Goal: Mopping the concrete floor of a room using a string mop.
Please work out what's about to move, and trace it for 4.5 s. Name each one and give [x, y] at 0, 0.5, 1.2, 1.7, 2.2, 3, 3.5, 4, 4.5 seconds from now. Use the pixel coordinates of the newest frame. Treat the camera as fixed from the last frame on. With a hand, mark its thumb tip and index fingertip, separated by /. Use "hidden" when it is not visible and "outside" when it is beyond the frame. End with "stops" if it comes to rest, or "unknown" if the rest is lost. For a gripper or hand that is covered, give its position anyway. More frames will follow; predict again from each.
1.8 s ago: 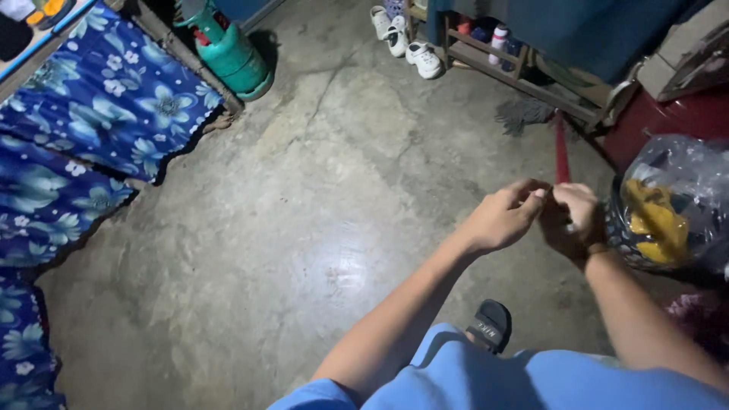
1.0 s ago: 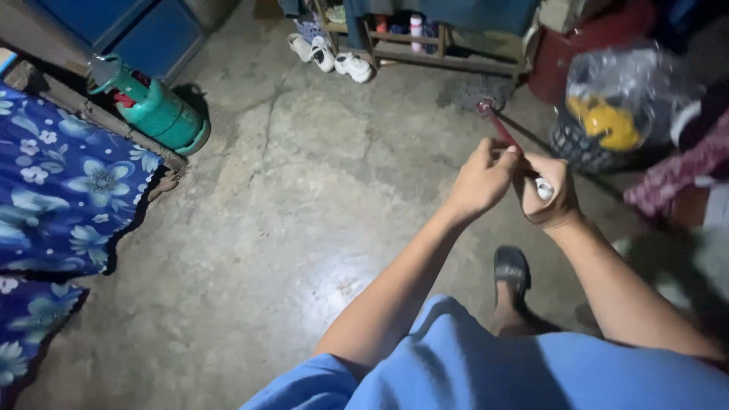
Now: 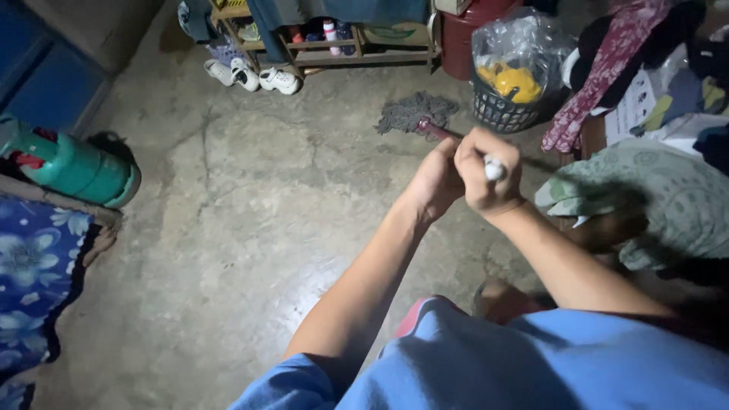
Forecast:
gray string mop with red handle: [436, 132] [460, 96] [443, 129] [461, 206] [502, 180] [483, 148] [489, 229] outside outside
left hand: [457, 142]/[485, 149] [442, 161]/[452, 161] [417, 188]/[426, 183] [447, 227]/[465, 218] [443, 228]/[453, 221] [435, 227]/[442, 218] [468, 257]/[470, 242] [478, 383]/[517, 355] [478, 379]/[503, 375]
right hand: [471, 150]/[470, 161] [489, 148]/[490, 147] [457, 194]/[461, 193] [467, 292]/[478, 289] [502, 235]/[502, 235] [520, 239]/[501, 230] [514, 297]/[509, 276] outside outside

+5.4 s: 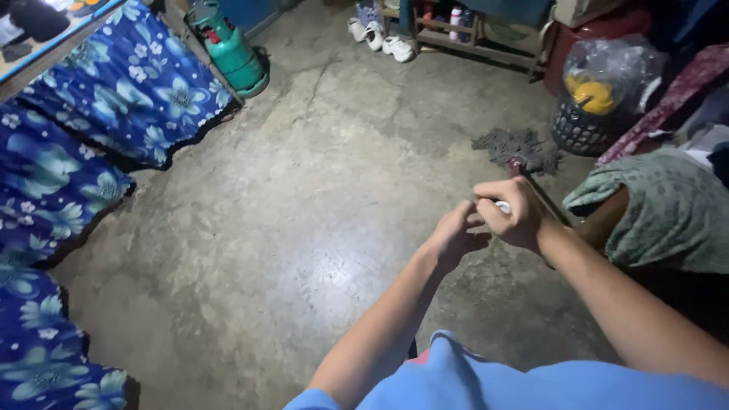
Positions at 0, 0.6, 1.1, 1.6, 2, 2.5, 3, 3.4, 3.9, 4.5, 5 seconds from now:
gray string mop with red handle: [515, 166] [569, 191] [588, 172] [598, 157] [611, 215] [590, 200] [468, 182] [404, 172] [391, 158] [492, 170] [535, 156]
left hand: [474, 202]/[487, 209] [571, 215]/[597, 223] [537, 225]/[546, 225] [521, 228]/[528, 226] [645, 225]/[637, 176] [646, 240]/[632, 224] [519, 218]/[520, 195] [453, 199]/[444, 193] [426, 210]/[423, 204] [586, 212]/[583, 205] [598, 188]/[612, 165]
right hand: [485, 201]/[492, 202] [595, 225]/[603, 231] [580, 221]/[591, 225] [611, 173]/[604, 195] outside/[711, 217] outside/[720, 270] [558, 215]/[544, 224] [469, 210]/[462, 208] [421, 223]/[422, 212] [639, 217]/[612, 205] [685, 183]/[646, 175]

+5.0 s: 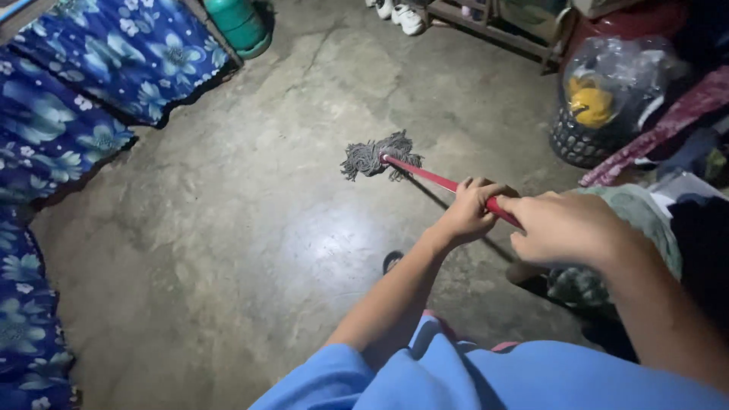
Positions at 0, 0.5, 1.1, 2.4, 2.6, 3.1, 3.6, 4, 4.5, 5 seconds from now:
gray string mop with red handle: [421, 173] [382, 101] [352, 45] [500, 91] [492, 84] [452, 39] [405, 11] [375, 14] [408, 15] [472, 37]
left hand: [491, 214]/[509, 193] [442, 143]/[450, 133] [362, 113]/[347, 93] [604, 102]/[613, 79] [590, 106]/[600, 81] [507, 46]/[511, 34] outside outside [449, 57]/[447, 45] [502, 70]/[498, 61]
right hand: [526, 238]/[507, 217] [447, 135]/[432, 128] [400, 77]/[398, 75] [643, 98]/[616, 81] [626, 105]/[599, 85] [528, 33]/[520, 27] outside outside [472, 32]/[444, 53] [543, 57]/[553, 41]

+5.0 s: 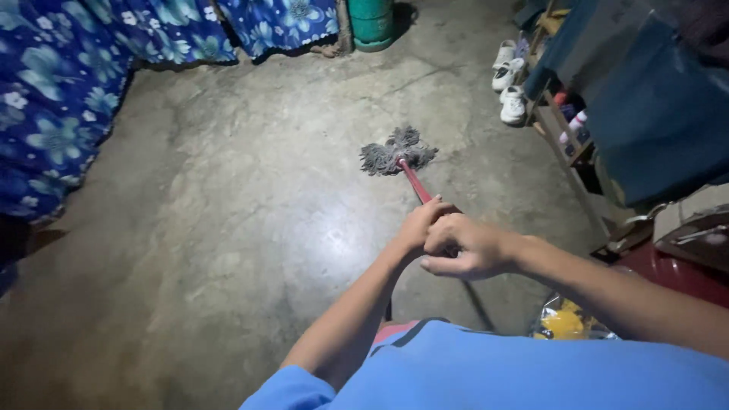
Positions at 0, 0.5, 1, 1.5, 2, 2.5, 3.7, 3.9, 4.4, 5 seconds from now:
gray string mop with red handle: [413, 182] [433, 176] [397, 94] [376, 40] [404, 54] [469, 75] [453, 27] [435, 10] [427, 6] [463, 2]
left hand: [451, 229]/[457, 215] [472, 234]/[471, 213] [440, 157]/[440, 143] [396, 83]/[398, 73] [436, 101]/[436, 92] [527, 90]/[532, 76] [473, 73]/[466, 70] [456, 53]/[449, 49] [446, 60]/[450, 48] [501, 42]/[500, 43]
right hand: [429, 269]/[459, 258] [453, 252]/[470, 249] [421, 151]/[428, 146] [371, 58]/[376, 60] [414, 69]/[417, 73] [517, 71]/[525, 81] [469, 51]/[474, 53] [448, 22]/[452, 26] [437, 37]/[438, 40] [500, 23]/[486, 24]

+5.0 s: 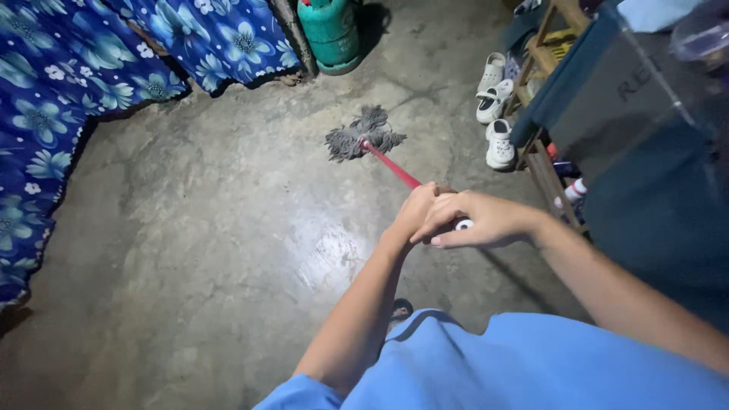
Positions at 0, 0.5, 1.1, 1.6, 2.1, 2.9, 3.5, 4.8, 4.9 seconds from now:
gray string mop with red handle: [390, 164] [451, 198] [421, 165] [342, 102] [316, 67] [361, 51] [415, 114] [342, 57] [338, 56]
left hand: [456, 206]/[456, 197] [528, 238]/[519, 219] [482, 200]/[474, 188] [356, 168]/[336, 151] [325, 170]/[317, 161] [351, 123]/[343, 103] [479, 152]/[479, 128] [347, 177]/[322, 141] [338, 173]/[315, 138]
right hand: [437, 245]/[415, 240] [540, 273]/[531, 236] [484, 228]/[466, 190] [362, 142]/[353, 121] [339, 79]/[339, 76] [428, 5]/[421, 14] [475, 136]/[482, 153] [375, 83]/[381, 73] [378, 77]/[380, 71]

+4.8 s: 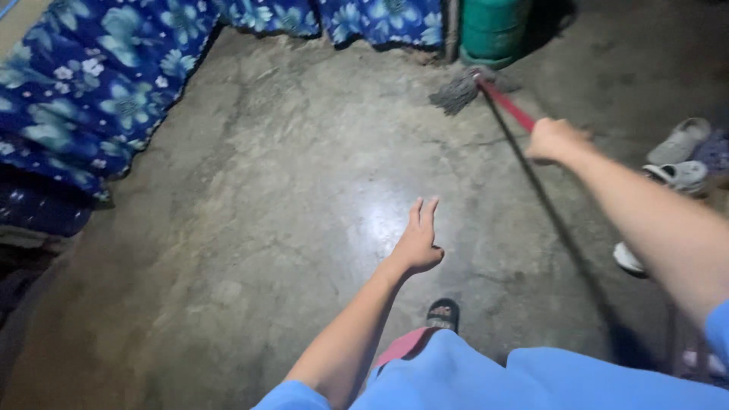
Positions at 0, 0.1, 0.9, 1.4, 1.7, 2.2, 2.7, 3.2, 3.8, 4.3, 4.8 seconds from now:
gray string mop with red handle: [502, 101] [498, 97] [595, 170] [606, 257] [615, 195] [576, 116] [537, 102] [518, 137] [475, 265] [457, 262] [427, 162]
left hand: [437, 250]/[429, 197] [429, 245]/[422, 192] [525, 281]/[534, 216] [599, 382]/[620, 320] [597, 347]/[610, 283] [542, 224]/[543, 171] [507, 185]/[500, 143] [527, 220]/[529, 162] [547, 336]/[545, 317] [511, 341]/[517, 321] [450, 230]/[457, 192]
right hand: [528, 152]/[543, 138] [537, 145]/[542, 134] outside/[727, 223] [697, 374]/[716, 341] [675, 276]/[681, 252] [617, 182]/[614, 158] [549, 171]/[554, 161] [537, 215]/[533, 199] [560, 389]/[536, 362] [508, 386]/[497, 349] [469, 230]/[468, 218]

